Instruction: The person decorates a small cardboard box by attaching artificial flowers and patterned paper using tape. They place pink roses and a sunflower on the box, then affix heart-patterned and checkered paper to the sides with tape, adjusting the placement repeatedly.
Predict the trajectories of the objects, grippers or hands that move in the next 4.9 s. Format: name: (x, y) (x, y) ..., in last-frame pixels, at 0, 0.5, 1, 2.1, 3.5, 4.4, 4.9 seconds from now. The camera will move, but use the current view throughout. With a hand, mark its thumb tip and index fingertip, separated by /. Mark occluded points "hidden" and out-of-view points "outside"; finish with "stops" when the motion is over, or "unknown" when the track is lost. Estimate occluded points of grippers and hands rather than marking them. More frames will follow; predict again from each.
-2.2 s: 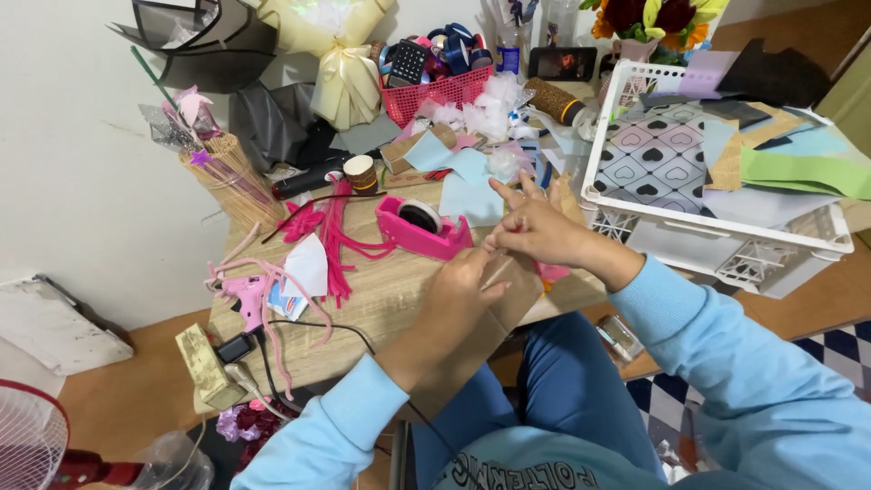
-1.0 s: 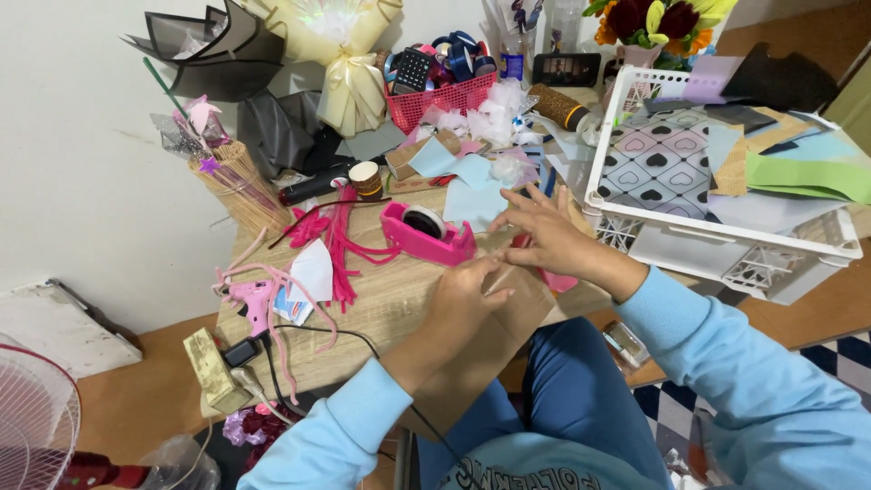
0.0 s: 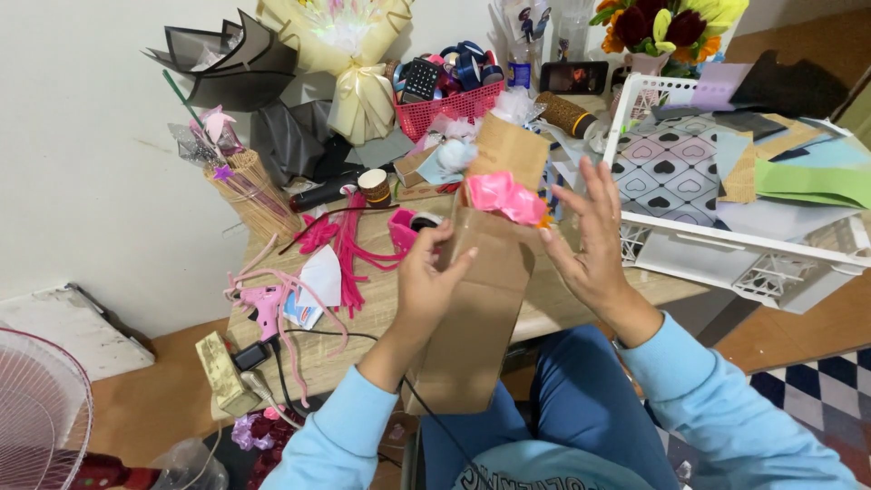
cardboard box with artificial flowers: (476, 297) (444, 259) (429, 255) (415, 252) (417, 243) stops
pink tape dispenser: (411, 227) hidden hidden (481, 233) (503, 219) (489, 220) (489, 220)
left hand: (476, 254)/(455, 232) (411, 249)/(372, 228) (403, 247)/(365, 224) (387, 250)/(345, 228) (394, 308)/(396, 300) (366, 314)/(379, 314) (367, 313)/(381, 314)
right hand: (542, 229)/(552, 184) (470, 286)/(482, 223) (452, 287)/(466, 226) (473, 262)/(495, 231) (493, 257)/(533, 216) (511, 299)/(529, 246) (642, 252)/(642, 236)

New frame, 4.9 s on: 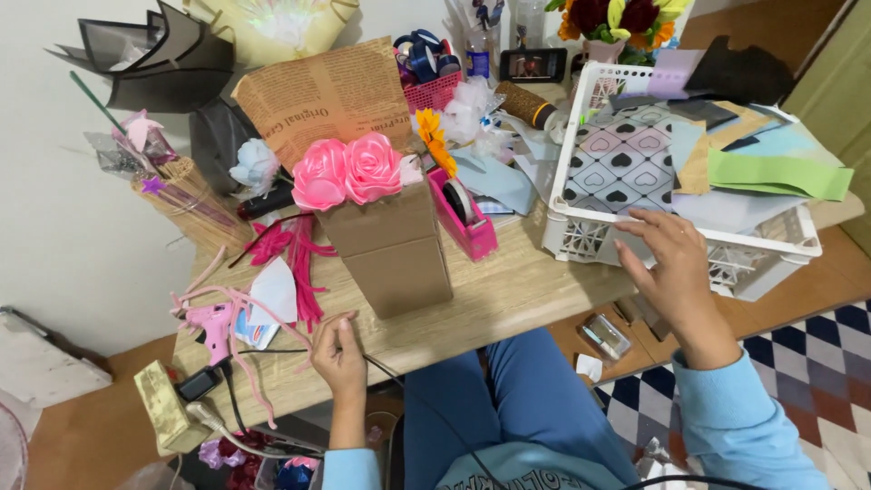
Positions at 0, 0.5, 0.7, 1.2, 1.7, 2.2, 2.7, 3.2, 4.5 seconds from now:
heart-patterned paper sheet: (622, 159) (622, 159) (624, 164) (632, 162) (667, 121) (490, 256) (472, 340) (491, 335) (478, 304)
left hand: (340, 319)/(355, 319) (342, 321)/(356, 317) (342, 321)/(355, 319) (341, 321)/(354, 320) (343, 323)/(354, 318) (453, 332)/(396, 285) (433, 332)/(436, 327) (466, 331)/(472, 331) (442, 284)/(455, 279)
right hand: (616, 242)/(615, 225) (647, 167)/(682, 148) (631, 152)/(675, 129) (657, 144)/(675, 134) (728, 92)/(725, 75) (538, 269)/(530, 229) (523, 328)/(520, 283) (515, 356)/(516, 313) (522, 294)/(525, 251)

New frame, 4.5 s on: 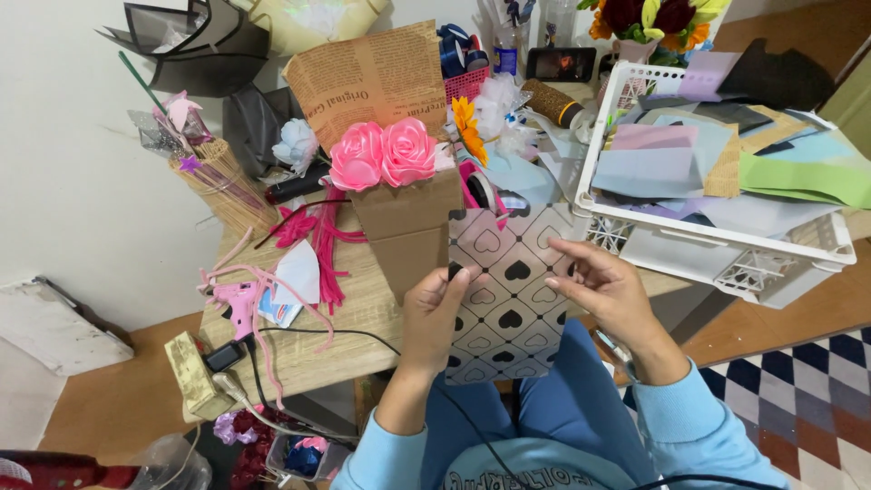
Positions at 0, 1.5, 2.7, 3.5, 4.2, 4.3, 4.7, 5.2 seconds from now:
heart-patterned paper sheet: (509, 291) (562, 300) (489, 285) (478, 270) (491, 268) (487, 261) (506, 257) (525, 258)
left hand: (468, 271)/(481, 268) (536, 340)/(542, 329) (516, 333)/(499, 287) (504, 341)/(498, 304) (505, 338)/(499, 319) (501, 331)/(495, 317) (497, 324)/(484, 303) (501, 331)/(498, 300)
right hand: (548, 288)/(553, 244) (558, 334)/(590, 374) (564, 337)/(563, 308) (549, 343)/(553, 295) (535, 339)/(543, 309) (534, 339)/(542, 305) (528, 338)/(537, 314) (529, 338)/(542, 315)

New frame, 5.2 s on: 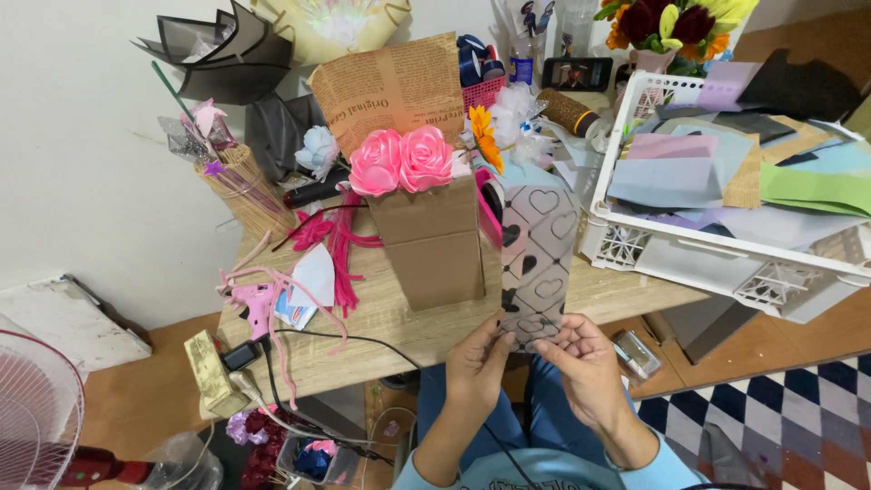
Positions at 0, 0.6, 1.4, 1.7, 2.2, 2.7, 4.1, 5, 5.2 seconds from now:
cardboard box with artificial flowers: (427, 238) (427, 238) (427, 238) (427, 238) (427, 238) (429, 220) stops
heart-patterned paper sheet: (536, 265) (548, 269) (549, 269) (561, 267) (621, 144) (492, 43) (491, 47) stops
left hand: (511, 337)/(508, 307) (511, 333)/(513, 322) (507, 331)/(500, 313) (513, 332)/(506, 313) (435, 275)/(361, 259) (431, 213)/(385, 176) stops
right hand: (540, 346)/(553, 323) (542, 342)/(544, 333) (539, 341)/(543, 334) (543, 341)/(542, 325) (568, 218)/(578, 219) (470, 142)/(473, 138) (469, 157)/(470, 149) (478, 149)/(473, 142) (478, 145)/(471, 140)

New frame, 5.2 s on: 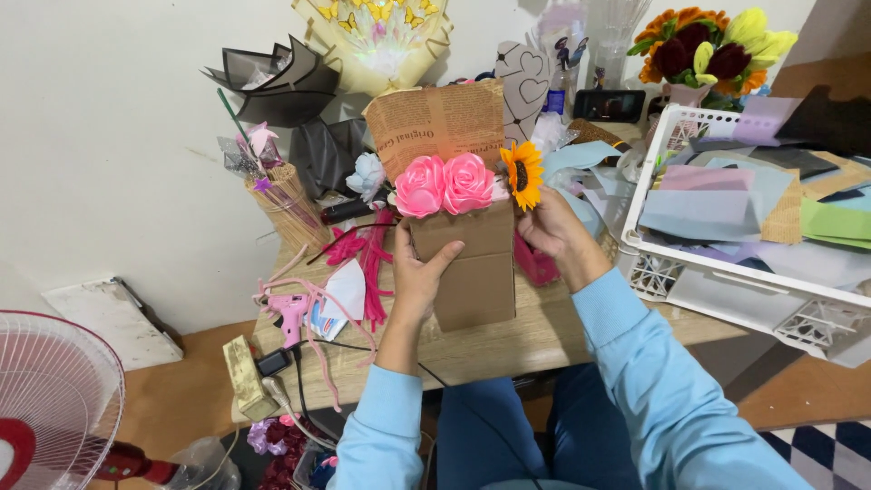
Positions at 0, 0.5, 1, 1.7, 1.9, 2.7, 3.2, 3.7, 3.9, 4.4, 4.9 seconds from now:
cardboard box with artificial flowers: (465, 257) (466, 261) (519, 287) (591, 291) (589, 292) (560, 296) stops
pink tape dispenser: (535, 260) (535, 260) (535, 260) (535, 260) (535, 260) (506, 229) (508, 227) (488, 226) (489, 226) (497, 231) (499, 232)
heart-patterned paper sheet: (523, 86) (454, 77) (387, 195) (421, 268) (417, 268) (422, 262) (422, 265) stops
left hand: (466, 245)/(422, 210) (450, 249)/(408, 225) (489, 361)/(479, 351) (526, 330)/(521, 266) (510, 316)/(502, 269) (509, 309)/(509, 270) stops
right hand: (511, 178)/(505, 173) (476, 243)/(477, 181) (486, 289)/(466, 227) (527, 323)/(516, 297) (522, 322)/(498, 283) (526, 228)/(524, 228) (537, 261)/(539, 251) (500, 251)/(511, 257) (502, 248)/(513, 256) (507, 257)/(515, 259) (503, 246)/(516, 248)

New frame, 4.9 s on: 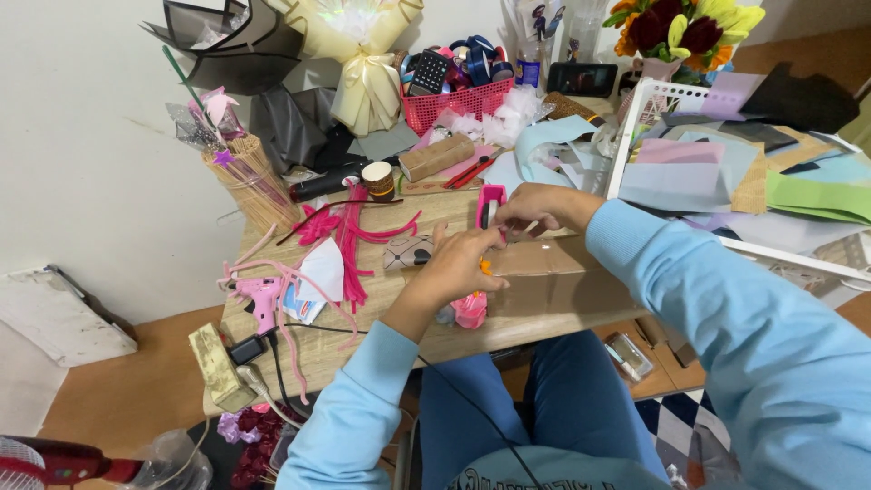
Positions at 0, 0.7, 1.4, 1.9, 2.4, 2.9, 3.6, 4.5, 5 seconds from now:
cardboard box with artificial flowers: (542, 272) (542, 274) (537, 274) (537, 271) (541, 270) (539, 271) (555, 311) (544, 309) (546, 309)
pink tape dispenser: (491, 211) (472, 213) (468, 215) (485, 209) (474, 206) (469, 213) (465, 234) (452, 222) (453, 222)
heart-patterned paper sheet: (410, 252) (410, 255) (405, 255) (405, 255) (408, 256) (408, 258) (401, 299) stops
left hand: (500, 286)/(501, 250) (502, 288)/(502, 251) (498, 286)/(497, 250) (497, 283)/(496, 247) (496, 281)/(496, 246) (499, 281)/(497, 246) (504, 325)/(499, 305) (495, 333)/(498, 304) (498, 335)/(501, 303)
right hand: (487, 225)/(499, 226) (482, 223)/(487, 226) (482, 215)/(483, 220) (491, 215)/(499, 218) (484, 220)/(493, 223) (476, 221)/(486, 228) (486, 232)/(485, 238) (481, 222)/(488, 224) (491, 215)/(494, 217)

